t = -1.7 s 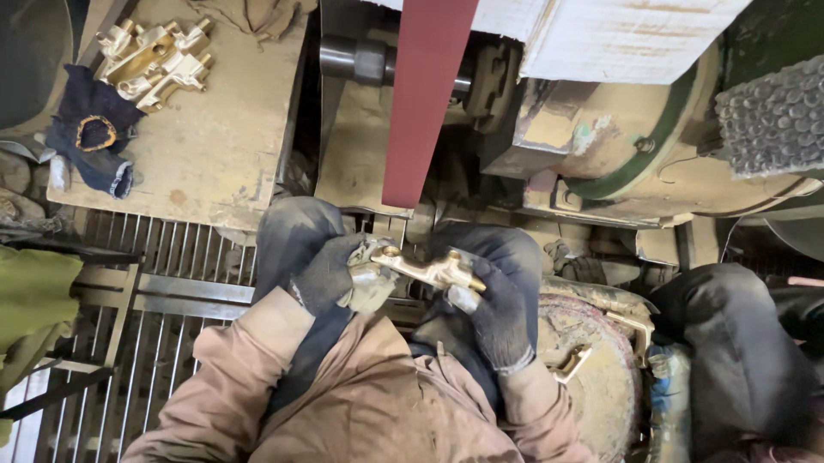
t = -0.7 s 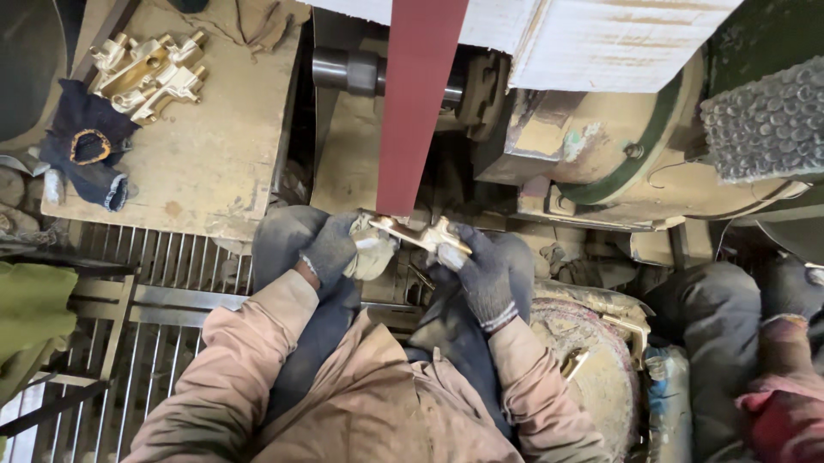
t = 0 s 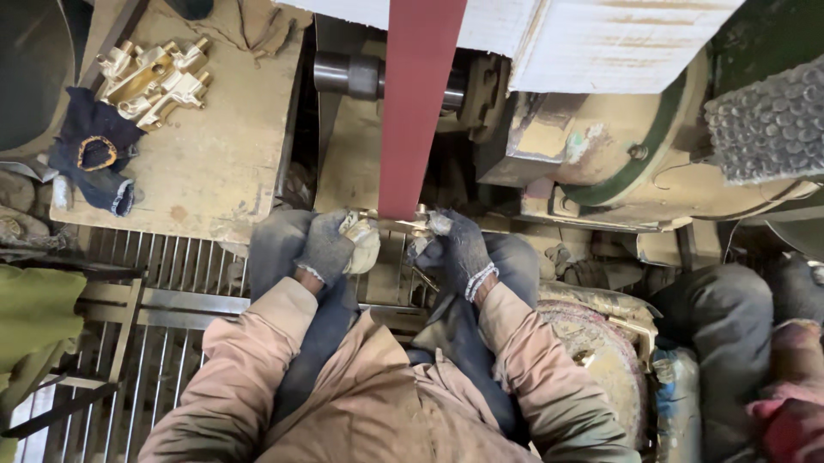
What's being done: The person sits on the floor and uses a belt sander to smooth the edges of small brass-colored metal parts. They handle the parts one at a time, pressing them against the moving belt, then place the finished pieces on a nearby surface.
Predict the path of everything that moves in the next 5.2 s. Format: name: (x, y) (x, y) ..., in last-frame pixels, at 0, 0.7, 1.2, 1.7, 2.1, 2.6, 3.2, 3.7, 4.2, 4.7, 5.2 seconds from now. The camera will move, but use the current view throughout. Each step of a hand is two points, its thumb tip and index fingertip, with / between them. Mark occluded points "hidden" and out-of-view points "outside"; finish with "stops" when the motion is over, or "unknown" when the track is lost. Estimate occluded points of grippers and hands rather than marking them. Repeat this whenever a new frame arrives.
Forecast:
brass faucet body casting: (399, 223) (418, 255) (436, 243) (421, 232) (428, 301) (442, 317) (608, 374) (597, 403) (597, 382) stops
brass faucet body casting: (175, 94) (175, 94) (175, 94) (175, 94) (175, 94) (175, 94) (175, 94) (175, 94) (175, 94) (179, 85) (215, 128)
dirty beige rag: (362, 247) (375, 268) (396, 256) (396, 254) (377, 292) (394, 309) (379, 288) (314, 263) (226, 209) (171, 93) (188, 168)
left hand: (368, 225)/(371, 220) (381, 250)/(390, 240) (411, 232)/(417, 233) (421, 220)/(428, 220) (391, 277)/(410, 260) (403, 310)/(423, 274) (389, 287)/(392, 247) (325, 261)/(325, 234) (232, 171)/(211, 148) (183, 86)/(166, 64) (214, 140)/(211, 124)
right hand: (433, 215)/(423, 216) (457, 270)/(445, 261) (455, 259)/(466, 242) (418, 231)/(440, 219) (446, 337)/(462, 297) (454, 364)/(462, 325) (609, 401)/(614, 390) (617, 394)/(630, 387) (469, 284)/(472, 276) (477, 273)/(478, 259) (477, 272)/(480, 253)

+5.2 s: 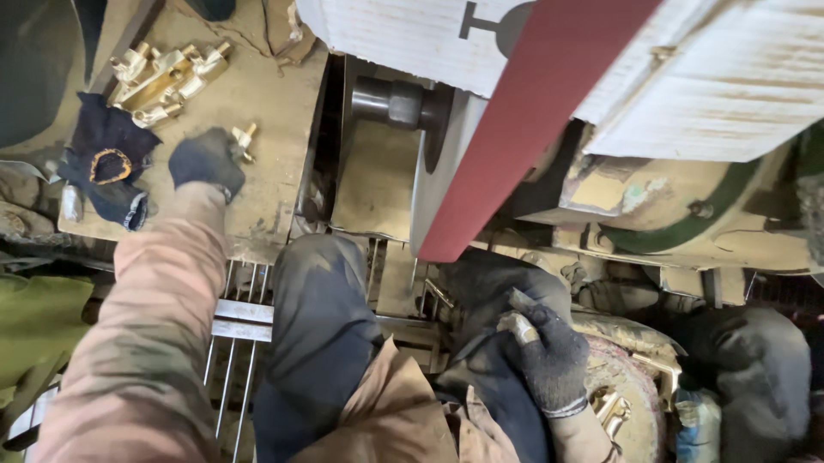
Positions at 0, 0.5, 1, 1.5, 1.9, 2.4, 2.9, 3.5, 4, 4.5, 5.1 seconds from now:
brass faucet body casting: (238, 143) (240, 258) (448, 383) (465, 372) (450, 281) (444, 264) (440, 258) (433, 266) (430, 264) (441, 299) (455, 368)
dirty beige rag: (210, 187) (228, 274) (364, 370) (397, 347) (401, 288) (402, 281) (405, 289) (409, 306) (406, 301) (384, 324) (390, 349)
left hand: (237, 155)/(233, 137) (195, 238)/(217, 212) (357, 321)/(380, 326) (417, 369)/(420, 326) (425, 284)/(423, 257) (422, 266)/(409, 253) (422, 273)/(425, 261) (432, 283)/(437, 277) (426, 279)/(432, 274) (405, 318)/(411, 296) (403, 357)/(418, 320)
right hand: (514, 318)/(517, 296) (484, 334)/(484, 315) (443, 403)/(427, 369) (488, 401)/(492, 352) (473, 292)/(488, 263) (462, 272)/(478, 243) (456, 247)/(466, 224) (452, 208)/(447, 195) (449, 202)/(441, 204) (476, 278)/(475, 250) (482, 398)/(494, 355)

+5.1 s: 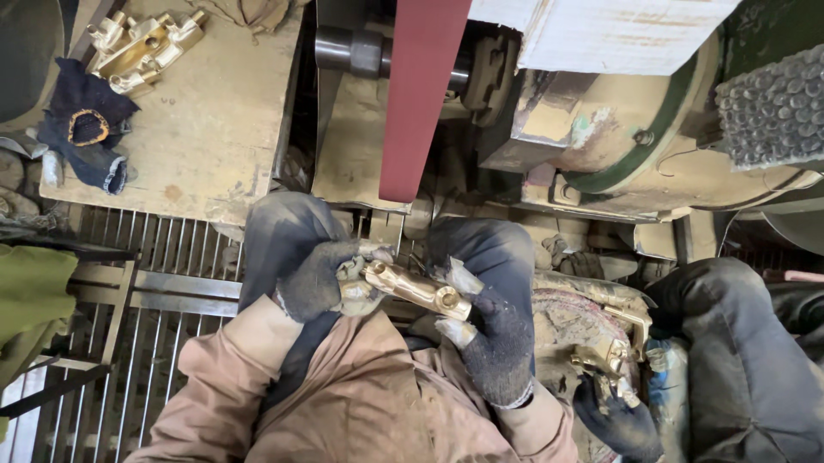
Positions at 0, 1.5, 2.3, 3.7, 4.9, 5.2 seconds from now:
brass faucet body casting: (415, 288) (393, 212) (411, 249) (379, 231) (379, 197) (379, 199)
dirty beige rag: (359, 287) (370, 250) (370, 278) (337, 256) (349, 222) (347, 224)
left hand: (371, 293)/(387, 261) (383, 220)/(391, 219) (387, 280)/(396, 246) (345, 241)/(355, 209) (363, 191)/(367, 186) (363, 196)/(367, 188)
right hand: (444, 323)/(454, 283) (425, 167)/(416, 167) (446, 250)/(453, 227) (428, 255)/(423, 223) (424, 194)/(412, 199) (423, 202)/(416, 204)

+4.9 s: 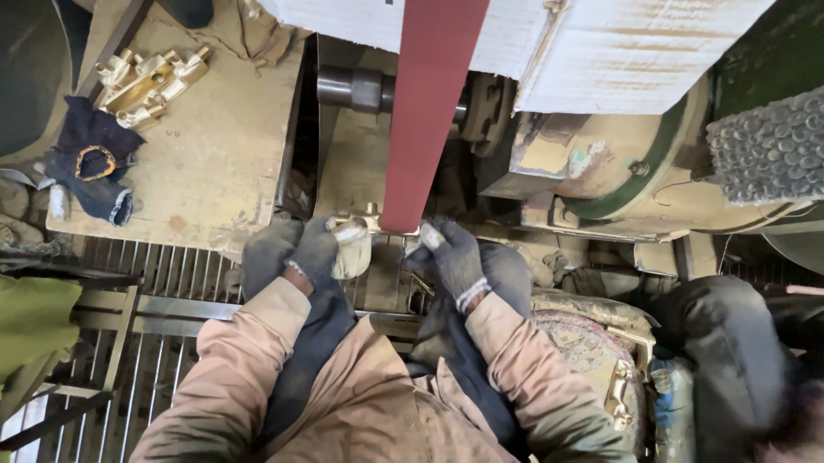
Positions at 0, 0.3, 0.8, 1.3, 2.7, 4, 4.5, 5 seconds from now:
brass faucet body casting: (380, 226) (380, 228) (384, 232) (380, 230) (436, 322) (420, 335) (410, 243) (404, 235)
dirty beige rag: (350, 251) (348, 253) (345, 251) (343, 248) (384, 372) (362, 328) (355, 255) (361, 251)
left hand: (363, 220)/(367, 215) (363, 225)/(367, 217) (353, 223)/(364, 216) (355, 206)/(366, 216) (405, 384)/(406, 326) (380, 350)/(387, 305) (372, 266)/(369, 238) (376, 244)/(378, 221)
right hand: (424, 223)/(413, 228) (423, 231)/(416, 231) (418, 247)/(415, 231) (408, 240)/(405, 242) (457, 316)/(428, 293) (444, 371)/(441, 328) (428, 260)/(424, 226) (427, 242)/(426, 219)

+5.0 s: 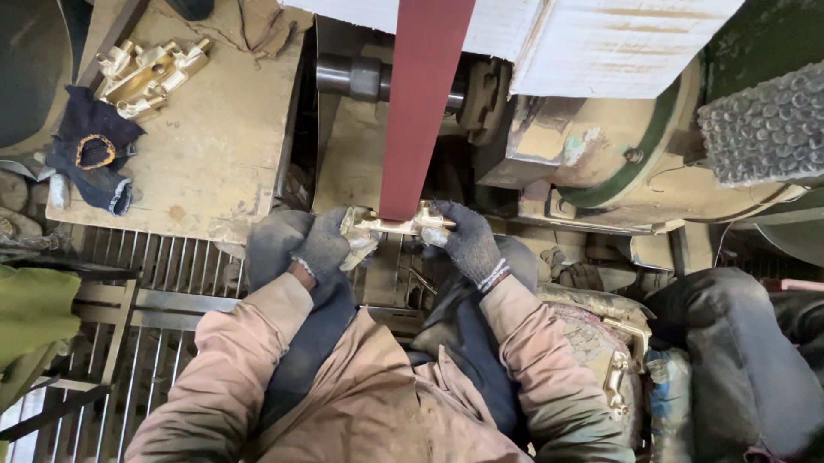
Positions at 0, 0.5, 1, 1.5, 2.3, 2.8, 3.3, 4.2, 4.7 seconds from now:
brass faucet body casting: (402, 225) (397, 221) (403, 226) (401, 223) (407, 225) (421, 292) (421, 241) (411, 229) (400, 226)
dirty beige rag: (359, 240) (365, 241) (363, 243) (366, 242) (372, 251) (366, 293) (374, 252) (361, 246) (363, 245)
left hand: (374, 233)/(376, 211) (377, 225)/(385, 216) (378, 228)/(382, 221) (375, 223)/(387, 221) (381, 240)/(389, 236) (381, 286)/(390, 271) (389, 242)/(398, 233) (371, 235)/(381, 223) (369, 227)/(380, 223)
right hand: (425, 231)/(424, 209) (426, 216)/(421, 217) (431, 224)/(426, 209) (432, 214)/(425, 210) (440, 207)/(431, 225) (446, 315)/(448, 280) (451, 251)/(445, 235) (436, 238)/(437, 213) (431, 212)/(425, 220)

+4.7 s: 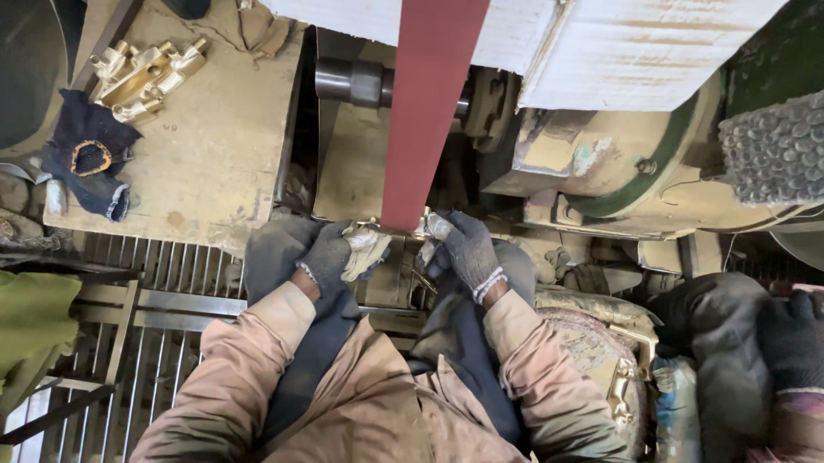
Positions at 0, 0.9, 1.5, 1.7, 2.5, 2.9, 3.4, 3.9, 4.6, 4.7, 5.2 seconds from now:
brass faucet body casting: (402, 231) (411, 304) (481, 315) (516, 325) (578, 389) (579, 376) (580, 360) stops
brass faucet body casting: (139, 107) (139, 107) (139, 107) (139, 107) (139, 107) (139, 107) (139, 107) (138, 97) (200, 149) (169, 146) (235, 252)
dirty beige rag: (364, 252) (360, 282) (369, 276) (369, 279) (369, 283) (369, 269) (252, 206) (117, 97) (171, 153) (132, 153) (170, 269)
dark navy glove with orange cuff: (90, 140) (90, 140) (90, 140) (90, 140) (90, 140) (90, 140) (90, 140) (90, 140) (143, 129) (139, 125) (138, 177)
left hand: (370, 234)/(382, 229) (367, 277)/(387, 258) (383, 278)/(389, 262) (382, 280)/(388, 262) (382, 286)/(391, 272) (384, 272)/(386, 253) (261, 194)/(250, 170) (117, 71)/(99, 53) (155, 118)/(150, 101) (136, 139)/(121, 110) (133, 229)/(167, 234)
right hand: (433, 220)/(427, 227) (427, 356)/(415, 321) (476, 371)/(495, 333) (510, 383)/(524, 343) (590, 407)/(605, 405) (547, 319)/(543, 303) (475, 284)/(480, 263) (484, 274)/(485, 258) (482, 277)/(480, 269) (484, 278)/(483, 266) (472, 284)/(475, 267)

